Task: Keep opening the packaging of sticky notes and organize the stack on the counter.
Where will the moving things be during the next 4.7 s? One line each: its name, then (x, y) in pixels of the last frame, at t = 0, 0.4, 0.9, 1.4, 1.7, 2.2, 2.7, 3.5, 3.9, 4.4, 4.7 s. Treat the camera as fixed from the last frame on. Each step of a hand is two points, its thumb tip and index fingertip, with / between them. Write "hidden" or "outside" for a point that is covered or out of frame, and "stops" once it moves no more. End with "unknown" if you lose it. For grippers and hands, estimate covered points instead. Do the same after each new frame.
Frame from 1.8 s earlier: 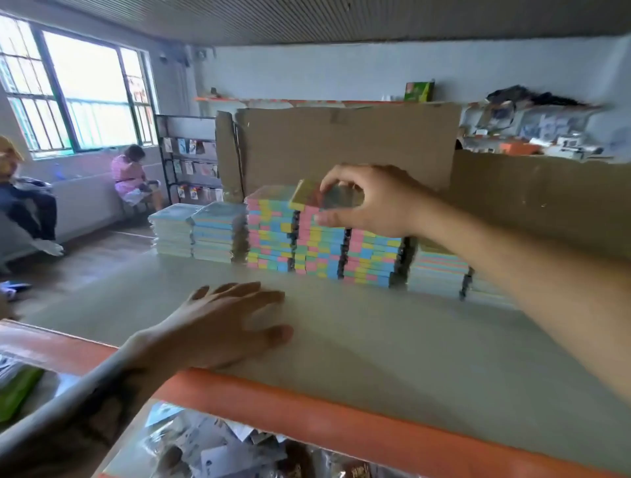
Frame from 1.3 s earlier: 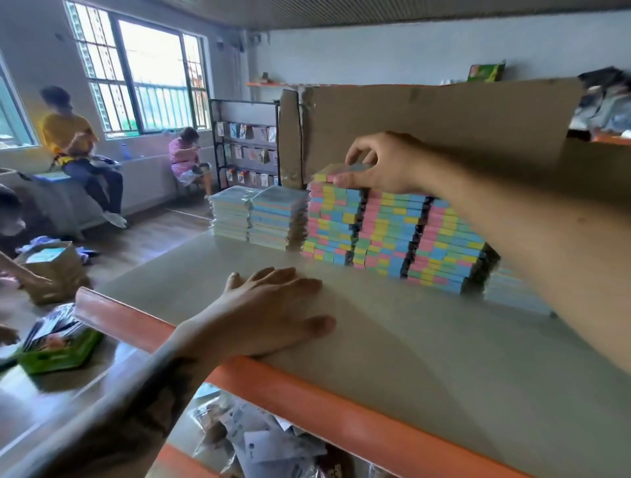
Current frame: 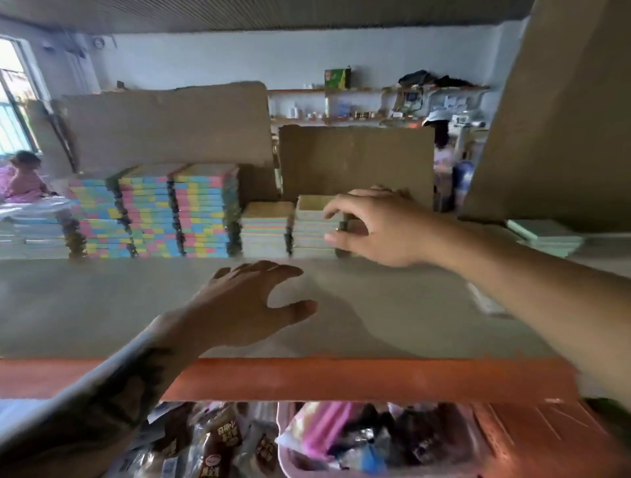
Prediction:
pink sticky note pack: (490, 300) (524, 298) (534, 288) (467, 276) (443, 273) (391, 224) (381, 222) stops
left hand: (319, 302)/(304, 266) (516, 321)/(463, 277) (488, 289)/(485, 292) (459, 275)/(428, 273) (436, 304)/(434, 239) (377, 242)/(381, 212) (365, 244)/(370, 214) (455, 254)/(432, 217) outside/(606, 261) outside outside
right hand: (324, 235)/(323, 217) (505, 316)/(490, 293) (535, 257)/(537, 285) (471, 320)/(451, 249) (450, 313)/(449, 259) (453, 305)/(437, 233) (448, 308)/(427, 269) (470, 297)/(444, 265) outside outside outside

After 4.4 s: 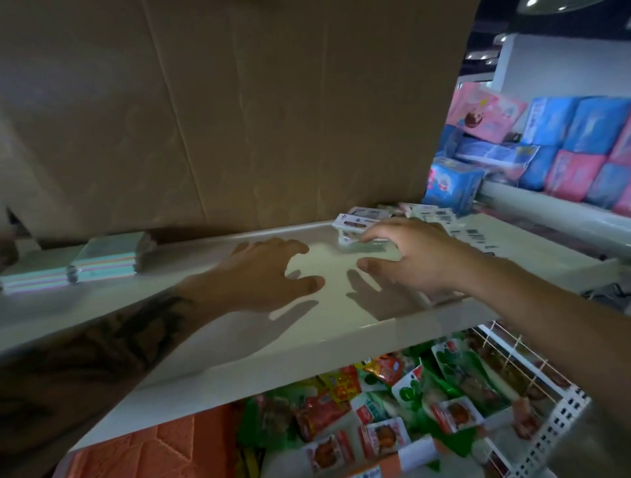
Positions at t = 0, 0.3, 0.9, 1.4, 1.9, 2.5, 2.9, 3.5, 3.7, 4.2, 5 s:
green sticky note pack: (357, 223) (357, 223) (375, 220) (204, 259) outside outside outside outside outside (46, 257) hidden
green sticky note pack: (441, 294) (441, 294) (417, 282) (273, 282) outside outside outside outside outside outside outside
left hand: (326, 278)/(310, 246) (383, 236)/(362, 226) (376, 229)/(369, 201) (206, 277)/(203, 242) outside outside outside outside outside outside outside
right hand: (355, 261)/(357, 238) (405, 269)/(414, 258) (401, 286)/(404, 263) (250, 303)/(260, 284) outside outside outside outside outside (33, 283)/(38, 257) outside

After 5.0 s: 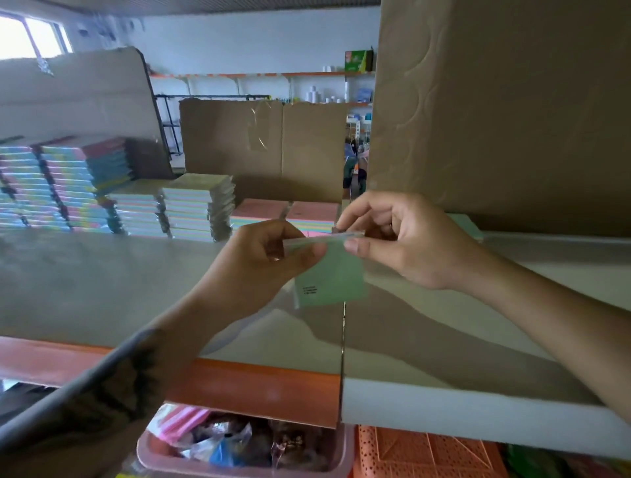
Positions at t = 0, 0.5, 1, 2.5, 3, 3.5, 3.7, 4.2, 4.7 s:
green sticky note pack: (327, 270) (340, 267) (449, 201) (450, 216) stops
green sticky note pack: hidden hidden hidden outside outside outside outside outside (453, 290)
pink sticky note pack: hidden hidden hidden outside outside outside outside outside (586, 285)
left hand: (324, 249)/(307, 261) (331, 227)/(302, 257) (402, 296)/(380, 260) outside/(620, 294) outside outside outside outside (502, 305)/(469, 273)
right hand: (346, 247)/(340, 231) (339, 308)/(331, 230) (456, 230)/(451, 191) outside outside outside outside outside (568, 316)/(557, 272)

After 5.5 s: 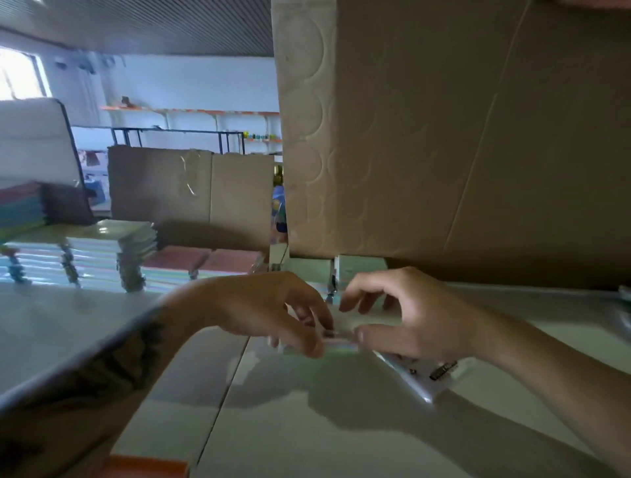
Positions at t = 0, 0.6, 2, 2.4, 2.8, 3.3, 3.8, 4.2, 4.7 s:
green sticky note pack: (320, 341) (342, 283) (360, 264) stops
pink sticky note pack: (426, 369) (426, 369) (426, 369) (426, 369) (420, 361) (386, 333) (365, 313) (354, 317) (235, 258)
left hand: (324, 355)/(334, 332) (320, 277)/(324, 287) (353, 356)/(348, 310) (352, 356)/(349, 310) (358, 359)/(349, 320) (367, 347)/(354, 333) (352, 304)/(346, 321) (340, 311)/(318, 324) (149, 348)/(182, 304)
right hand: (354, 335)/(343, 312) (369, 305)/(369, 296) (364, 282)/(358, 261) (367, 283)/(361, 256) (439, 402)/(398, 351) (379, 313)/(395, 335) (369, 374)/(366, 290) (350, 365)/(341, 301) (222, 280)/(230, 255)

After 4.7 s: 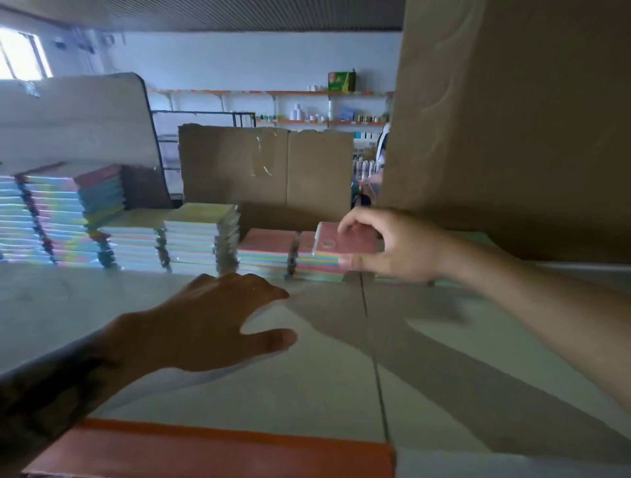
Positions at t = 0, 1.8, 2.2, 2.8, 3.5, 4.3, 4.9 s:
pink sticky note pack: (346, 240) (325, 239) (325, 238) (319, 238) (319, 240) (325, 239) (320, 235)
right hand: (339, 262)/(341, 237) (343, 278)/(335, 232) (342, 278)/(333, 232) (308, 274)/(306, 231) (316, 277)/(309, 233) (345, 274)/(339, 226) (336, 269)/(329, 226)

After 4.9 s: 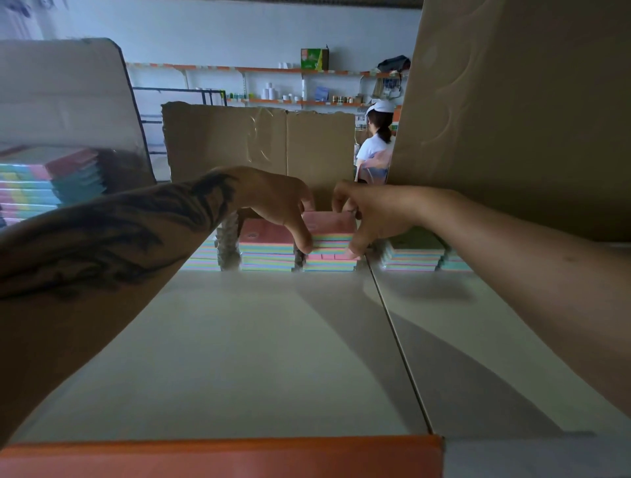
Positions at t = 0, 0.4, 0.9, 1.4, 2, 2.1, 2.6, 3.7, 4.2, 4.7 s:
sticky note pack with white label: hidden hidden hidden hidden hidden hidden outside outside (589, 290) (463, 329)
sticky note pack with white label: hidden hidden hidden hidden outside outside outside outside outside (582, 323)
left hand: (315, 257)/(309, 230) (321, 257)/(312, 234) (315, 253)/(314, 217) (314, 251)/(313, 211) (565, 299)/(507, 220) outside/(576, 230) outside outside (621, 302)/(591, 277) (524, 373)/(455, 298)
right hand: (348, 258)/(338, 214) (356, 257)/(345, 216) (355, 257)/(345, 220) (346, 263)/(340, 220) (549, 291)/(534, 222) (623, 298)/(601, 230) outside outside outside/(624, 266) (532, 351)/(486, 296)

